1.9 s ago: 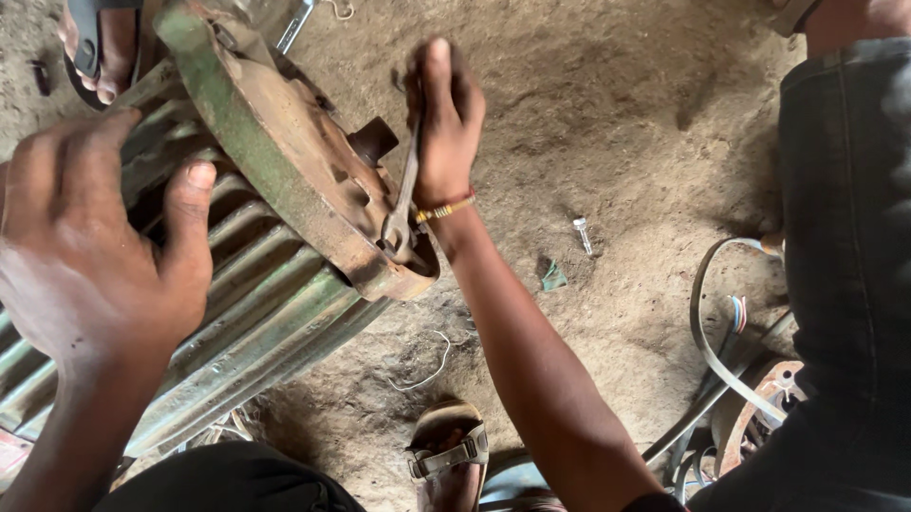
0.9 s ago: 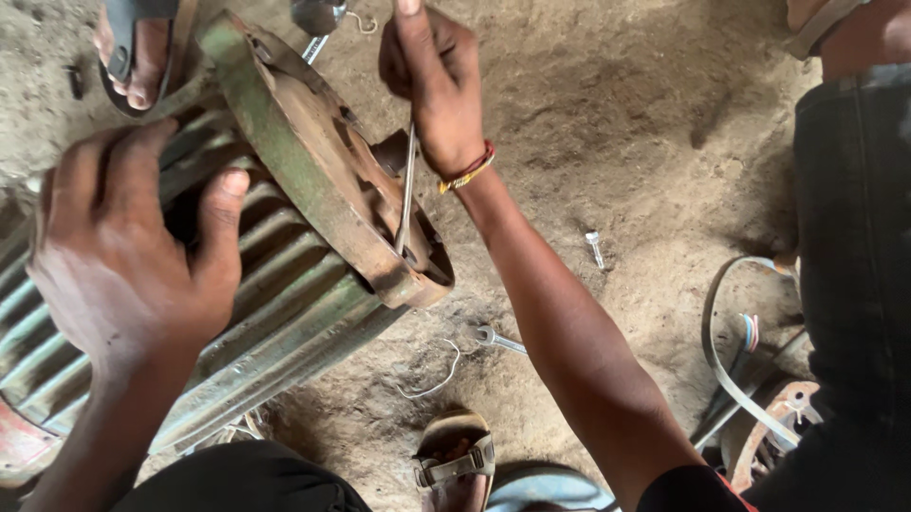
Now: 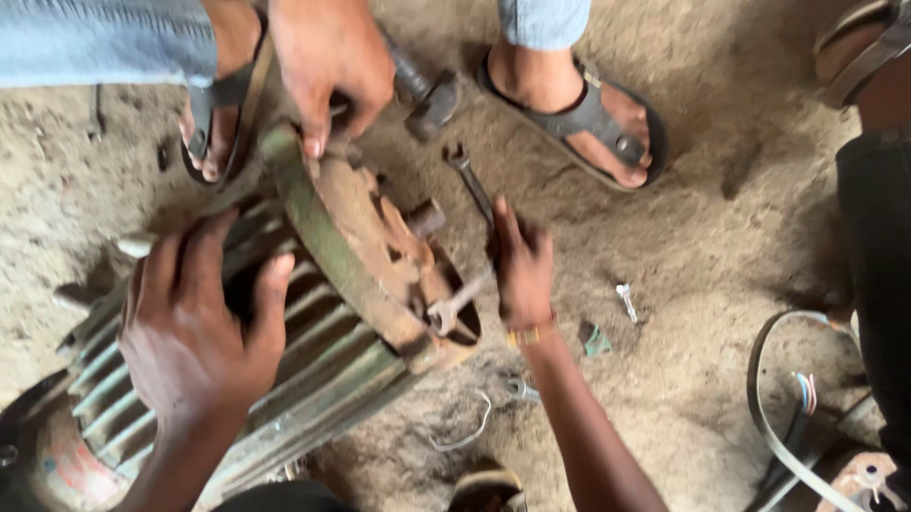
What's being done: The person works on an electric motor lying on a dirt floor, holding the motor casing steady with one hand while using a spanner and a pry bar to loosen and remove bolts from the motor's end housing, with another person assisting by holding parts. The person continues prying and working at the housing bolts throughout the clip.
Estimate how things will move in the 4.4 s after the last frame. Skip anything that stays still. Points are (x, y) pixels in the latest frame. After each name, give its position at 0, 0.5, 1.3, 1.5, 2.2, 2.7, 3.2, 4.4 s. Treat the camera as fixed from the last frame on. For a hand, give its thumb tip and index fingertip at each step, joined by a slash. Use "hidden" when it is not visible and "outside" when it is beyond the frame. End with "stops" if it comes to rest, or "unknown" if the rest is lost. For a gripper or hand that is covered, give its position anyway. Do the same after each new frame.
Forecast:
dark open-ended spanner: (477, 287) (545, 262) (516, 296) (524, 345) (496, 352) (478, 289) (464, 238) (343, 299)
green ribbed electric motor: (249, 341) (274, 322) (234, 365) (227, 365) (227, 355) (223, 353) stops
left hand: (283, 255)/(228, 208) (278, 258)/(224, 208) (281, 245)/(226, 213) (283, 242)/(226, 216) (282, 246)/(223, 216) (287, 246)/(225, 228) stops
right hand: (502, 203)/(497, 249) (561, 253)/(577, 268) (526, 318)/(528, 310) (535, 357)/(530, 339) (555, 391)/(530, 372) (445, 244)/(455, 253) (365, 114)/(400, 116) (427, 327)/(381, 294)

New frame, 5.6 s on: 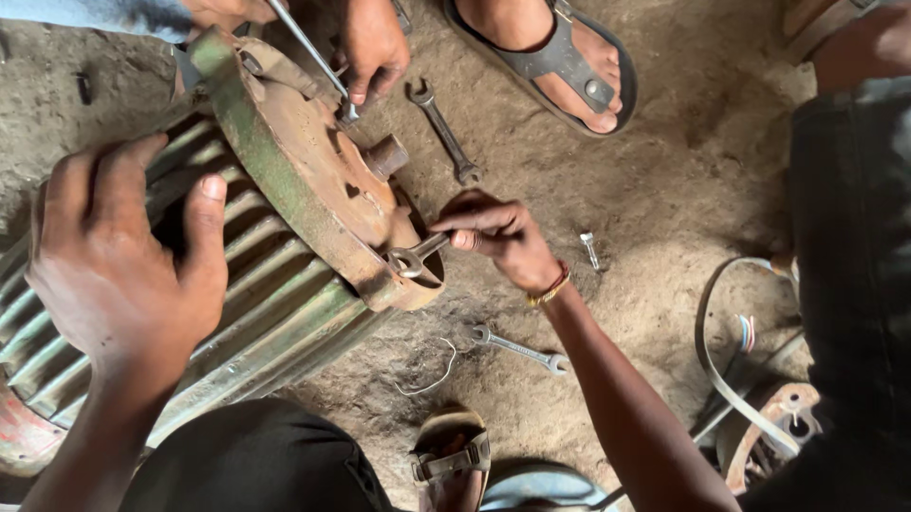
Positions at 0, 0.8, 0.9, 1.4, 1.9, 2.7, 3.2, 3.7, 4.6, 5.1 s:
dark open-ended spanner: (434, 243) (409, 177) (408, 165) (394, 198) (422, 236) (426, 250) (413, 223) (476, 229) (373, 202) (399, 221)
green ribbed electric motor: (214, 270) (216, 274) (216, 276) (217, 274) (217, 278) (164, 284) (208, 270) (207, 270) (216, 267) (220, 265)
left hand: (205, 204)/(153, 170) (191, 216)/(146, 175) (191, 216)/(144, 174) (198, 217)/(149, 176) (197, 223)/(148, 179) (212, 180)/(150, 153) (189, 206)/(147, 172) (190, 210)/(148, 176) (181, 231)/(143, 190) (180, 228)/(144, 187)
right hand: (452, 242)/(439, 230) (416, 156)/(403, 151) (402, 150)/(389, 151) (387, 191)/(379, 185) (414, 226)/(420, 215) (428, 256)/(434, 240) (439, 229)/(424, 222) (495, 238)/(485, 218) (394, 166)/(365, 185) (406, 206)/(397, 210)

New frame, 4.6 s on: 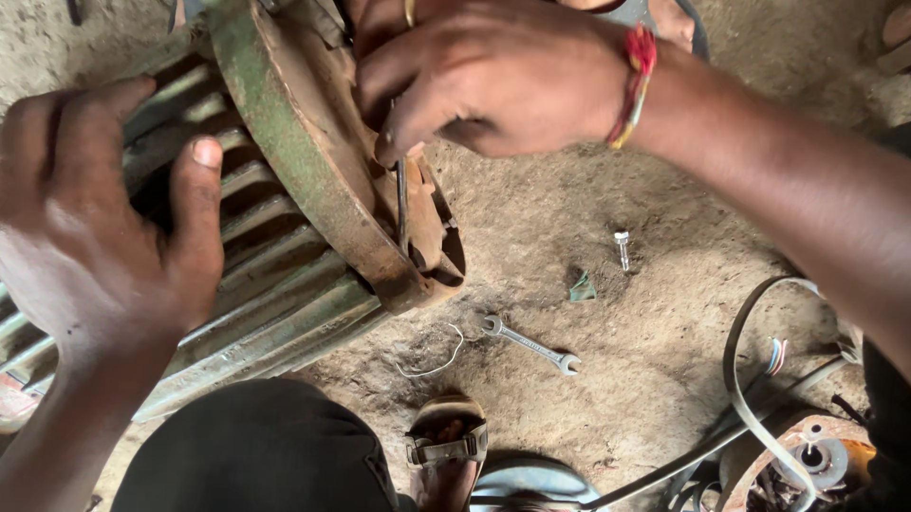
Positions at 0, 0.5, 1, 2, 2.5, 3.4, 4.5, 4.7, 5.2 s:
dark open-ended spanner: (401, 178) (425, 199) (435, 208) (456, 227) (516, 198) (438, 209) (423, 189) (418, 206) (470, 289)
left hand: (177, 191)/(134, 137) (176, 187)/(135, 134) (202, 175)/(146, 127) (181, 193)/(142, 142) (184, 185)/(134, 135) (177, 193)/(137, 139) (171, 195)/(130, 142) (175, 199)/(135, 144) (179, 185)/(139, 132)
right hand: (429, 137)/(394, 157) (434, 182)/(424, 186) (509, 204)/(498, 195) (447, 224)/(443, 230) (505, 198)/(501, 207) (441, 203)/(441, 205) (453, 165)/(434, 165) (419, 198)/(412, 193) (466, 263)/(465, 280)

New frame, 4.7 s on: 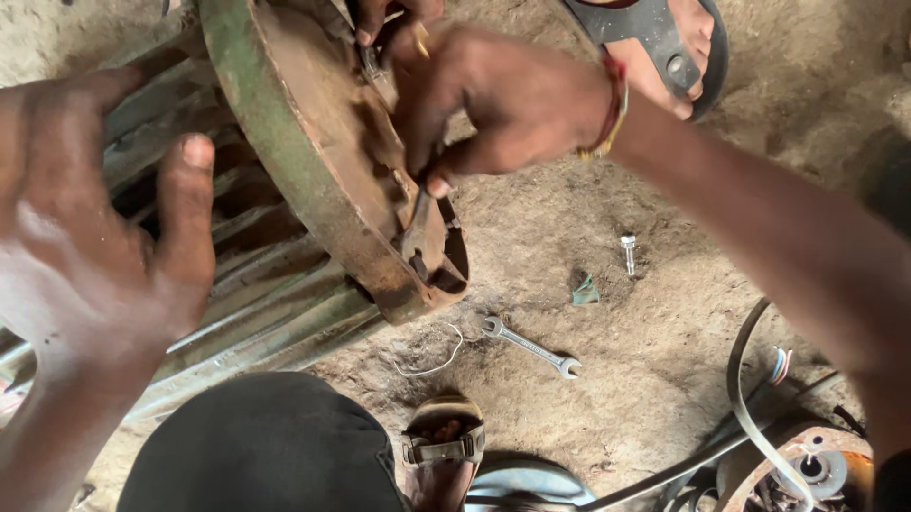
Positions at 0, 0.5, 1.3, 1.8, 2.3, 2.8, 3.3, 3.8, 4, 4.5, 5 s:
dark open-ended spanner: (424, 203) (475, 290) (441, 211) (453, 234) (470, 252) (640, 249) hidden hidden hidden (572, 256) (442, 230)
green ribbed electric motor: (216, 235) (221, 231) (218, 236) (216, 231) (174, 235) (66, 302) (104, 273) (89, 300) (78, 320) (150, 241) (122, 233)
left hand: (171, 190)/(128, 132) (175, 177)/(132, 118) (168, 181)/(123, 127) (169, 184)/(129, 123) (193, 170)/(118, 104) (293, 156)/(199, 19) (334, 141)/(378, 72) (369, 164)/(350, 70) (362, 167)/(328, 80) (374, 206)/(310, 136) (390, 223)/(302, 178)
right hand: (425, 195)/(418, 190) (471, 263)/(469, 280) (439, 195)/(440, 186) (447, 247)/(447, 241) (473, 259)/(476, 251) (627, 266)/(621, 248) outside outside (871, 345)/(850, 307) (553, 259)/(562, 261) (446, 235)/(456, 223)

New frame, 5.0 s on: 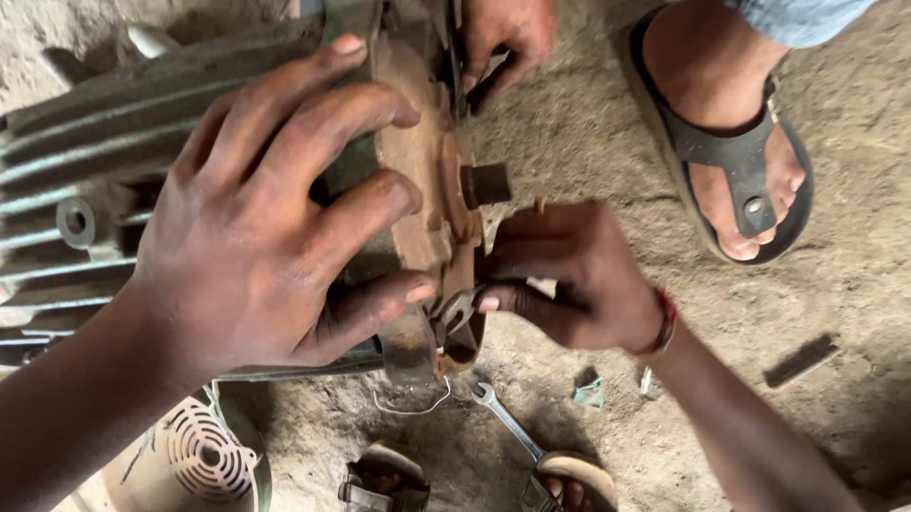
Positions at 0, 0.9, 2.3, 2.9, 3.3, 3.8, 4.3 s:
dark open-ended spanner: (475, 294) (468, 331) (513, 313) (465, 309) (465, 327) (510, 299) (455, 315)
green ribbed electric motor: (178, 213) (181, 219) (167, 226) stops
left hand: (431, 280)/(363, 208) (432, 284)/(376, 202) (460, 268)/(395, 198) (427, 284)/(369, 219) (439, 282)/(380, 209) (441, 287)/(378, 209) (449, 292)/(380, 207)
right hand: (477, 302)/(491, 291) (474, 323)/(487, 357) (528, 325)/(542, 319) (467, 295)/(480, 309) (484, 334)/(497, 341) (525, 297)/(526, 300) (490, 274)/(474, 286)

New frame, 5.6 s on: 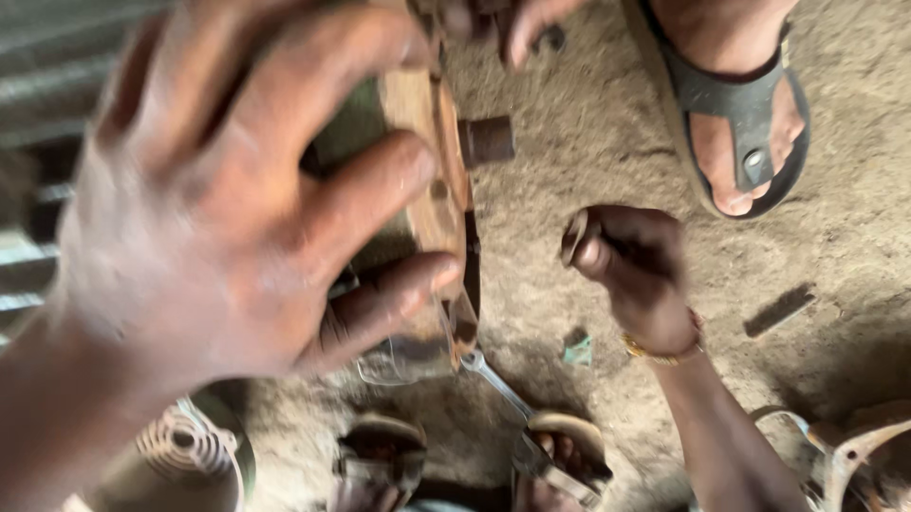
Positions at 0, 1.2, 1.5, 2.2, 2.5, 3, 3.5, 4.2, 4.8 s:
dark open-ended spanner: (576, 236) (468, 313) (464, 301) (492, 252) (468, 266) (461, 246) (477, 292) (499, 250) (474, 307)
green ribbed electric motor: (107, 185) (105, 207) (95, 188) (96, 191) (75, 188) (58, 170) (65, 175) (89, 183) (78, 180)
left hand: (471, 257)/(381, 148) (443, 271)/(380, 159) (432, 260)/(375, 155) (431, 266)/(371, 157) (443, 259)/(390, 144) (455, 244)/(402, 147) (468, 260)/(404, 154) (454, 260)/(395, 147) (451, 267)/(399, 148)
right hand: (555, 228)/(550, 255) (468, 313)/(488, 342) (494, 311)/(502, 330) (536, 238)/(538, 229) (491, 242)/(497, 233) (486, 250)/(476, 230) (480, 287)/(499, 300) (511, 242)/(525, 235) (485, 299)/(504, 322)

